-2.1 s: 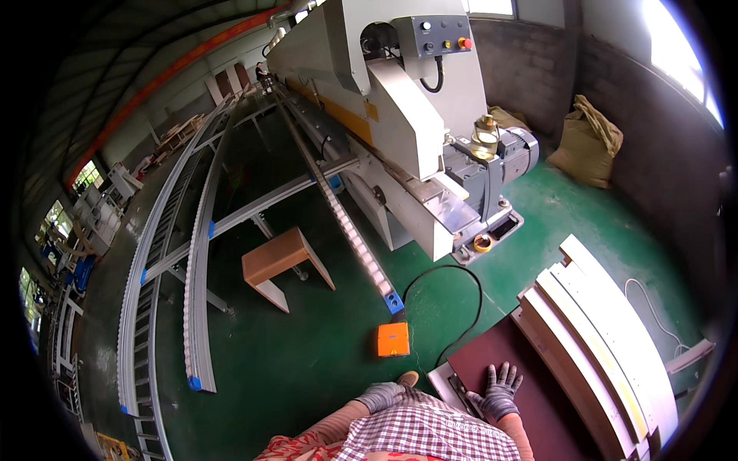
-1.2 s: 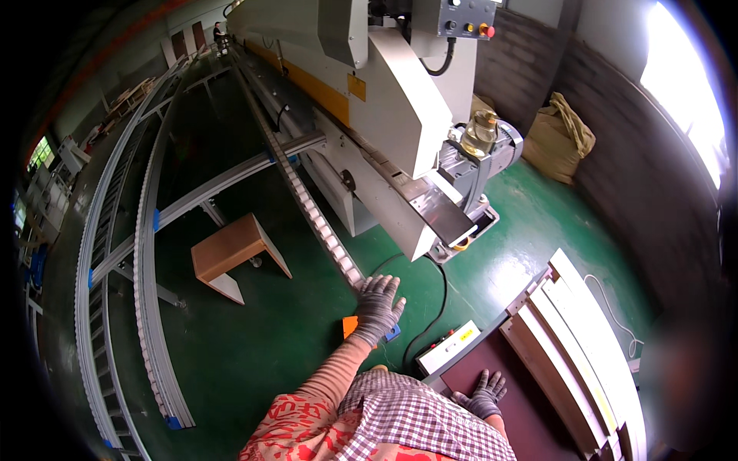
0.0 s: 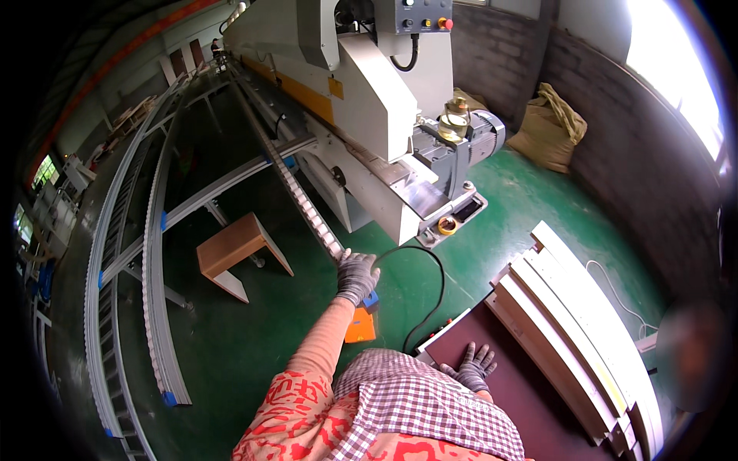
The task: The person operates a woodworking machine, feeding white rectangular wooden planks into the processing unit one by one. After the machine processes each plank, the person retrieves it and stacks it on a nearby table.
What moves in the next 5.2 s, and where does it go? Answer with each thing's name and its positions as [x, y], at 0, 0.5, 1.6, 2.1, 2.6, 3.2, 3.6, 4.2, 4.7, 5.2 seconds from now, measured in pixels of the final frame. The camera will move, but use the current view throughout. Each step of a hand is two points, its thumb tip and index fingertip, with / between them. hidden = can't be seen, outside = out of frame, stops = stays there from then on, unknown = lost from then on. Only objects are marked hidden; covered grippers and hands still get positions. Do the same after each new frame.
small white wooden block: hidden hidden hidden hidden hidden hidden hidden [406, 181] [425, 211] [445, 271]
left hand: [379, 269]/[373, 256] [382, 275]/[374, 268] [384, 256]/[381, 243] [377, 231]/[362, 204] [376, 206]/[351, 177] [375, 198]/[349, 175] [381, 187]/[352, 161] [401, 197]/[380, 166] [418, 230]/[396, 184] [426, 294]/[413, 232]

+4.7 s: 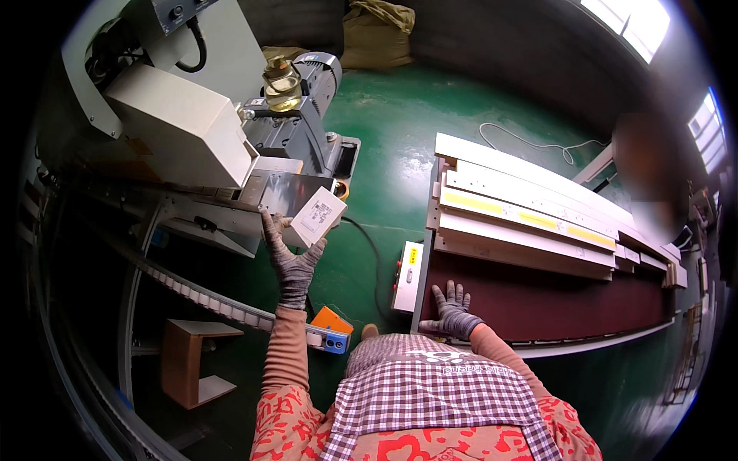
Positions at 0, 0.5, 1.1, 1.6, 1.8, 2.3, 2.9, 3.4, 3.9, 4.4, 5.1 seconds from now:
small white wooden block: [316, 217] [415, 289] [430, 305] [429, 303] [402, 295] [383, 295] [411, 292] [428, 313] [432, 301] [426, 290] [417, 288]
short notched white plank: hidden hidden hidden hidden hidden hidden hidden [98, 212] [98, 212] [98, 212] [168, 201]
left hand: [324, 241]/[264, 212] [390, 310]/[333, 275] [405, 326]/[387, 310] [427, 315]/[378, 285] [385, 309]/[377, 276] [357, 306]/[386, 280] [423, 307]/[391, 274] [224, 266]/[234, 260] [189, 255]/[200, 249] [164, 242]/[174, 241] [156, 223]/[161, 222]
right hand: [421, 326]/[438, 288] [428, 259]/[401, 255] [431, 256]/[403, 271] [431, 290]/[399, 270] [400, 312]/[402, 259] [390, 317]/[391, 264] [417, 285]/[401, 271] [463, 289]/[426, 282] [466, 287]/[438, 279] [463, 284]/[443, 283] [458, 294]/[438, 289]

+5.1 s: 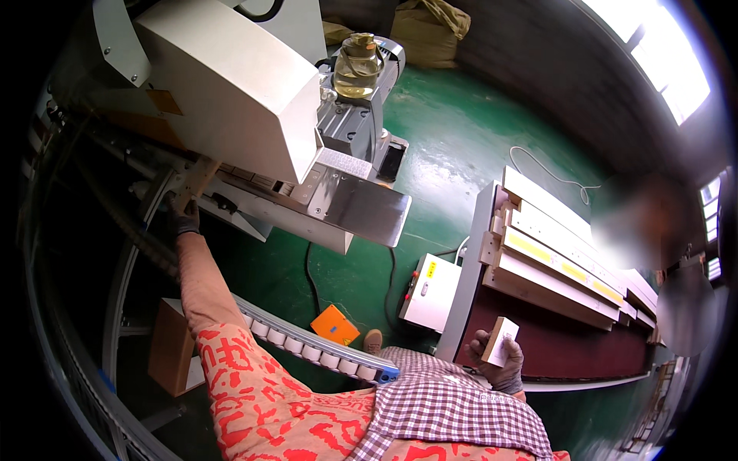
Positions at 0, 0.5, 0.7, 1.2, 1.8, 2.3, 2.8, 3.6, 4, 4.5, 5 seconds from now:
small white wooden block: [499, 341] [501, 340] [518, 342] [583, 361] [605, 375] [637, 318] [628, 306] [637, 312] stops
short notched white plank: [196, 182] [356, 312] [568, 379] [657, 385] [606, 369] [636, 321] [632, 309] hidden hidden hidden hidden
long white drilled plank: hidden hidden hidden hidden hidden hidden hidden [157, 273] [157, 273] [157, 273] [185, 240]
left hand: [168, 193]/[173, 192] [254, 298]/[251, 286] [357, 354]/[342, 334] [548, 381]/[541, 355] [567, 373]/[564, 363] [521, 384]/[517, 377] [524, 397]/[516, 391] [514, 388]/[507, 382] [457, 345]/[441, 329] [252, 363]/[211, 367] [153, 313]/[158, 326]
right hand: [510, 339]/[490, 330] [487, 340]/[474, 325] [483, 325]/[468, 316] [559, 337]/[559, 320] [592, 367]/[587, 360] [635, 314]/[630, 315] [624, 301]/[619, 308] [599, 331]/[596, 330] [549, 333]/[546, 329] [507, 332]/[500, 327] [462, 343]/[454, 337]

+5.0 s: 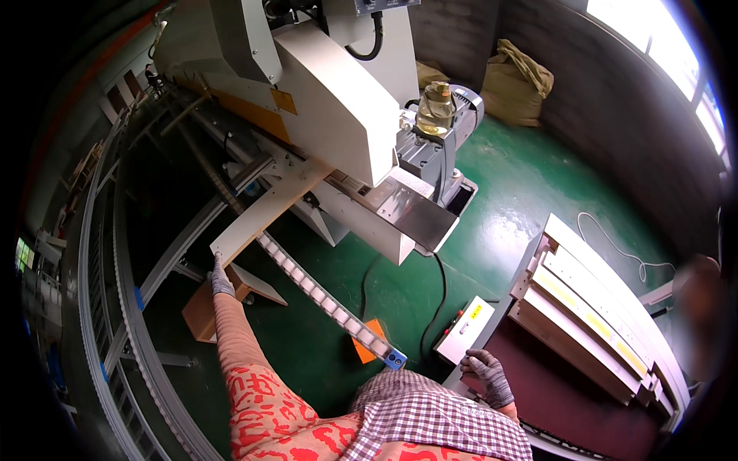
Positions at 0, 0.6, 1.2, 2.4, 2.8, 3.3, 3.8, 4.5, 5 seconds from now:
long white drilled plank: [272, 207] [317, 244] [514, 376] [544, 374] stops
long white drilled plank: [184, 113] [184, 113] [184, 113] [184, 113] [184, 113] [184, 113] [263, 190] [449, 307] [570, 396]
left hand: [220, 252]/[217, 267] [247, 331]/[241, 330] [415, 339]/[410, 335] [326, 299]/[321, 285] [252, 258]/[241, 262] [217, 239]/[220, 254] [215, 224]/[220, 227] [409, 337]/[409, 322] [438, 358]/[442, 344]
right hand: [472, 359]/[468, 354] [416, 342]/[411, 337] [517, 382]/[508, 375] [478, 365]/[472, 362] [472, 364]/[467, 362] [472, 362]/[467, 360] [464, 366]/[458, 365] [463, 366]/[455, 361] [532, 389]/[521, 383]

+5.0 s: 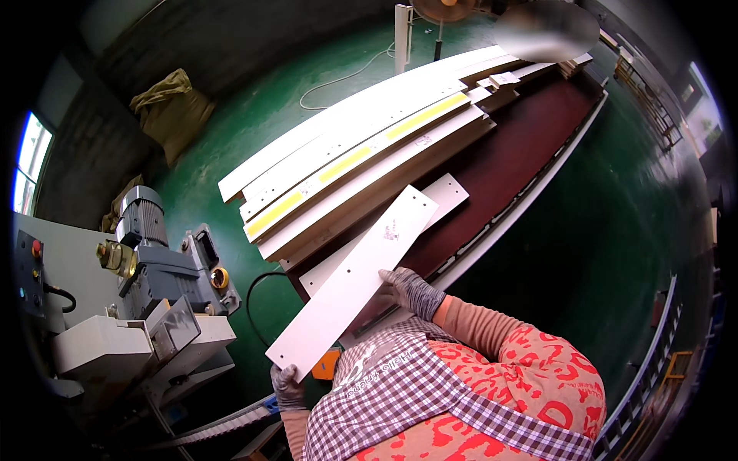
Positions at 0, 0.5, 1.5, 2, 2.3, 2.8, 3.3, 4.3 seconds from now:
long white drilled plank: [352, 277] [385, 233] [394, 223] stops
long white drilled plank: hidden hidden hidden hidden hidden hidden [150, 432] [285, 326]
left hand: [291, 368]/[289, 350] [320, 304]/[307, 297] [270, 410]/[256, 400] [230, 438]/[220, 433] outside outside outside [267, 403]/[263, 389]
right hand: [379, 269]/[373, 272] [406, 243]/[408, 248] [378, 267]/[340, 235] [379, 264]/[341, 231] [359, 278]/[327, 245] [327, 325]/[316, 312] [333, 339]/[325, 323] [330, 306]/[323, 309]

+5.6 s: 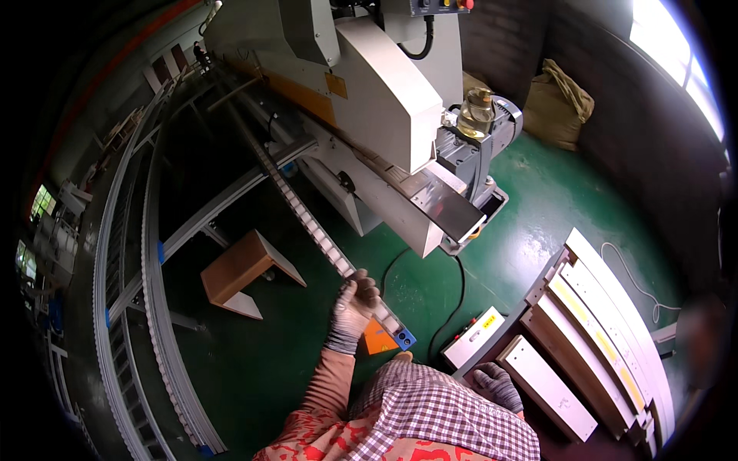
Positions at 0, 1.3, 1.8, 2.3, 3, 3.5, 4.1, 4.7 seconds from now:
long white drilled plank: [234, 93] [234, 93] [234, 93] [234, 93] [234, 93] [297, 164] [356, 239] [588, 409]
left hand: [352, 284]/[363, 274] [292, 266]/[294, 262] [281, 267]/[285, 264] [272, 255]/[281, 256] [250, 230]/[262, 237] [236, 203]/[246, 214] [246, 289]/[250, 286] [461, 342]/[463, 327]
right hand: [477, 374]/[474, 373] [464, 375]/[465, 371] [463, 379]/[463, 374] [463, 381]/[465, 373] [454, 375]/[456, 371] [452, 376]/[455, 372] [442, 361]/[444, 354] [550, 397]/[538, 388]

